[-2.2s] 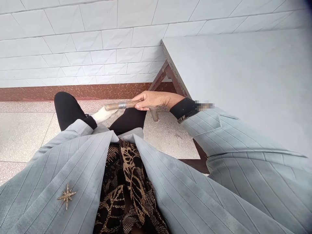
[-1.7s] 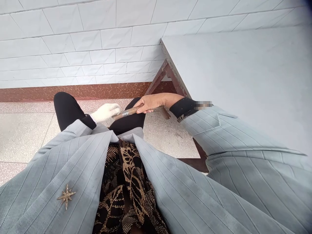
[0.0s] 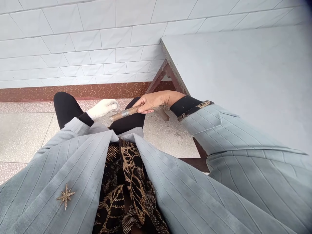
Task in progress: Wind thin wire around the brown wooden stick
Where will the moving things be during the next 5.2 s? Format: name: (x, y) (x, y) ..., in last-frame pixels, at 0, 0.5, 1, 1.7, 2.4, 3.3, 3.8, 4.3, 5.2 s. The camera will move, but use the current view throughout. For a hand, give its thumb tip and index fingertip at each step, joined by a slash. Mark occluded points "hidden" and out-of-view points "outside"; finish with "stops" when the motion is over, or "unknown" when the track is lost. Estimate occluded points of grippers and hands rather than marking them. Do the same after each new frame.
brown wooden stick: (137, 109) (136, 90) (136, 95) (135, 103) (137, 99) (136, 93) (136, 99) (125, 105) (131, 90)
coil of thin wire: (116, 106) (118, 110) (116, 111) (114, 103) (120, 114) (110, 106) (111, 108) (113, 107) (118, 105)
left hand: (118, 106)/(117, 109) (120, 109)/(119, 114) (118, 111)/(117, 115) (118, 105)/(117, 108) (123, 113)/(120, 120) (112, 99)/(113, 105) (116, 101)/(116, 103) unknown
right hand: (134, 115)/(134, 115) (129, 91)/(133, 96) (130, 99)/(134, 101) (135, 108)/(131, 109) (133, 105)/(132, 102) (135, 97)/(135, 98) (136, 103)/(132, 104) (126, 112)/(120, 110) (131, 89)/(123, 93)

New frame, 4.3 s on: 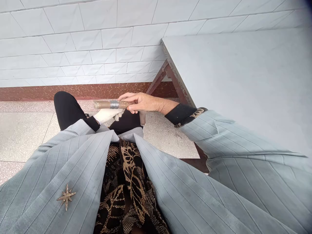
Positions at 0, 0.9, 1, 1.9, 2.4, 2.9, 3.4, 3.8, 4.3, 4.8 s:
brown wooden stick: (126, 105) (132, 90) (131, 90) (132, 89) (131, 89) (132, 92) (133, 98) (139, 115) (139, 112) (133, 96)
coil of thin wire: (114, 107) (119, 105) (119, 105) (118, 104) (118, 101) (113, 102) (116, 104) (122, 108) (118, 105) (119, 108)
right hand: (126, 112)/(121, 110) (132, 89)/(124, 93) (132, 90)/(124, 94) (130, 87)/(124, 91) (127, 87)/(122, 91) (125, 93)/(128, 94) (129, 103)/(133, 104) (139, 122)/(142, 120) (141, 119)/(140, 117) (129, 101)/(134, 103)

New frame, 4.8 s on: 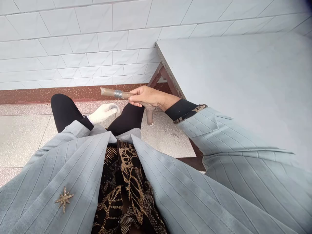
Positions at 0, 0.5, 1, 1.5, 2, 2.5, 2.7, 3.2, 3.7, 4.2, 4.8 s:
brown wooden stick: (129, 96) (132, 105) (130, 89) (133, 94) (131, 111) (135, 87) (135, 92) (133, 112) (135, 88) (133, 109) (129, 94)
coil of thin wire: (117, 109) (115, 105) (114, 106) (116, 108) (112, 104) (115, 108) (116, 109) (111, 101) (115, 108) (112, 104) (114, 107)
left hand: (118, 109)/(118, 112) (113, 105)/(115, 105) (117, 104)/(116, 110) (115, 108)/(116, 112) (114, 104)/(114, 108) (117, 107)/(117, 112) (119, 109)/(117, 113) (109, 101)/(111, 103) (115, 109)/(116, 114) (111, 103)/(113, 105) (115, 107)/(115, 111)
right hand: (126, 102)/(130, 103) (132, 109)/(130, 108) (125, 94)/(128, 95) (130, 99)/(130, 98) (131, 117)/(130, 116) (128, 88)/(133, 91) (130, 97)/(131, 96) (135, 118)/(130, 117) (129, 91)/(132, 92) (133, 115)/(129, 113) (126, 100)/(125, 100)

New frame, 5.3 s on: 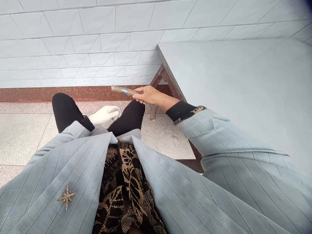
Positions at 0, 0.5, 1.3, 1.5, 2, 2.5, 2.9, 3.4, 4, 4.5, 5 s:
brown wooden stick: (135, 94) (137, 110) (125, 94) (116, 88) (110, 86) (111, 94) (112, 67) (116, 77) (113, 88) (111, 77) (119, 83)
coil of thin wire: (118, 112) (112, 105) (101, 108) (93, 103) (93, 95) (98, 86) (100, 84) (99, 92) (96, 93) (102, 90) (104, 98)
left hand: (118, 114)/(119, 117) (112, 106)/(114, 109) (102, 108)/(106, 112) (93, 101)/(99, 104) (93, 96)/(95, 99) (98, 86)/(99, 89) (100, 83)/(102, 87) (99, 90)/(100, 92) (95, 91)/(97, 93) (101, 89)/(103, 93) (103, 96)/(105, 99)
right hand: (132, 98)/(131, 97) (137, 115)/(134, 113) (118, 96)/(123, 96) (109, 90)/(114, 91) (108, 89)/(108, 89) (112, 97)/(109, 99) (109, 70)/(110, 71) (114, 80)/(115, 80) (111, 90)/(111, 91) (110, 78)/(109, 81) (118, 86)/(118, 87)

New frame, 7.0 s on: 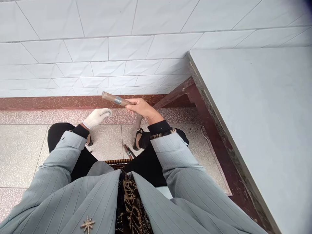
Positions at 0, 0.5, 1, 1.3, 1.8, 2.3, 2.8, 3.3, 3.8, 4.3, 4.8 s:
brown wooden stick: (126, 103) (133, 99) (124, 124) (123, 125) (129, 103) (124, 125) (124, 105) (127, 108) (125, 125) (125, 102) (126, 108)
coil of thin wire: (109, 113) (112, 120) (105, 112) (104, 110) (109, 118) (107, 117) (106, 114) (107, 117) stops
left hand: (108, 114)/(110, 116) (112, 119)/(113, 122) (104, 111)/(107, 112) (104, 109)/(106, 111) (110, 118)/(111, 120) (107, 116)/(109, 117) (106, 115)/(107, 117) (106, 117)/(108, 119) stops
right hand: (124, 108)/(120, 105) (130, 101)/(128, 99) (126, 127)/(123, 128) (125, 131)/(120, 129) (127, 107)/(125, 103) (125, 130)/(122, 130) (123, 108)/(118, 105) (125, 111)/(123, 109) (125, 129)/(124, 130) (124, 104)/(121, 101) (126, 112)/(124, 110)

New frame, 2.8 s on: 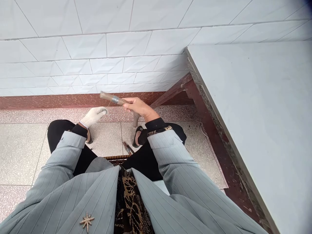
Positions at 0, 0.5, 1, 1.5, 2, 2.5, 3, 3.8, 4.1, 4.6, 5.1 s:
brown wooden stick: (123, 103) (126, 105) (124, 122) (124, 99) (125, 106) (123, 123) (125, 99) (123, 122) (122, 119) (126, 102) (124, 123)
coil of thin wire: (105, 112) (106, 114) (106, 115) (106, 112) (106, 114) (104, 113) (106, 113) (107, 116) (106, 114) (109, 118) (106, 114)
left hand: (105, 113)/(106, 115) (105, 114)/(108, 117) (105, 115)/(108, 116) (105, 113)/(107, 116) (105, 115)/(107, 117) (103, 113)/(106, 115) (106, 114)/(108, 117) (107, 116)/(108, 119) (107, 115)/(108, 118) (109, 118)/(110, 122) (106, 115)/(107, 118)
right hand: (122, 106)/(117, 102) (124, 108)/(122, 106) (124, 126)/(123, 127) (123, 101)/(120, 99) (125, 109)/(123, 108) (124, 128)/(121, 127) (123, 102)/(120, 100) (124, 127)/(122, 127) (123, 124)/(117, 122) (123, 104)/(122, 103) (125, 127)/(122, 126)

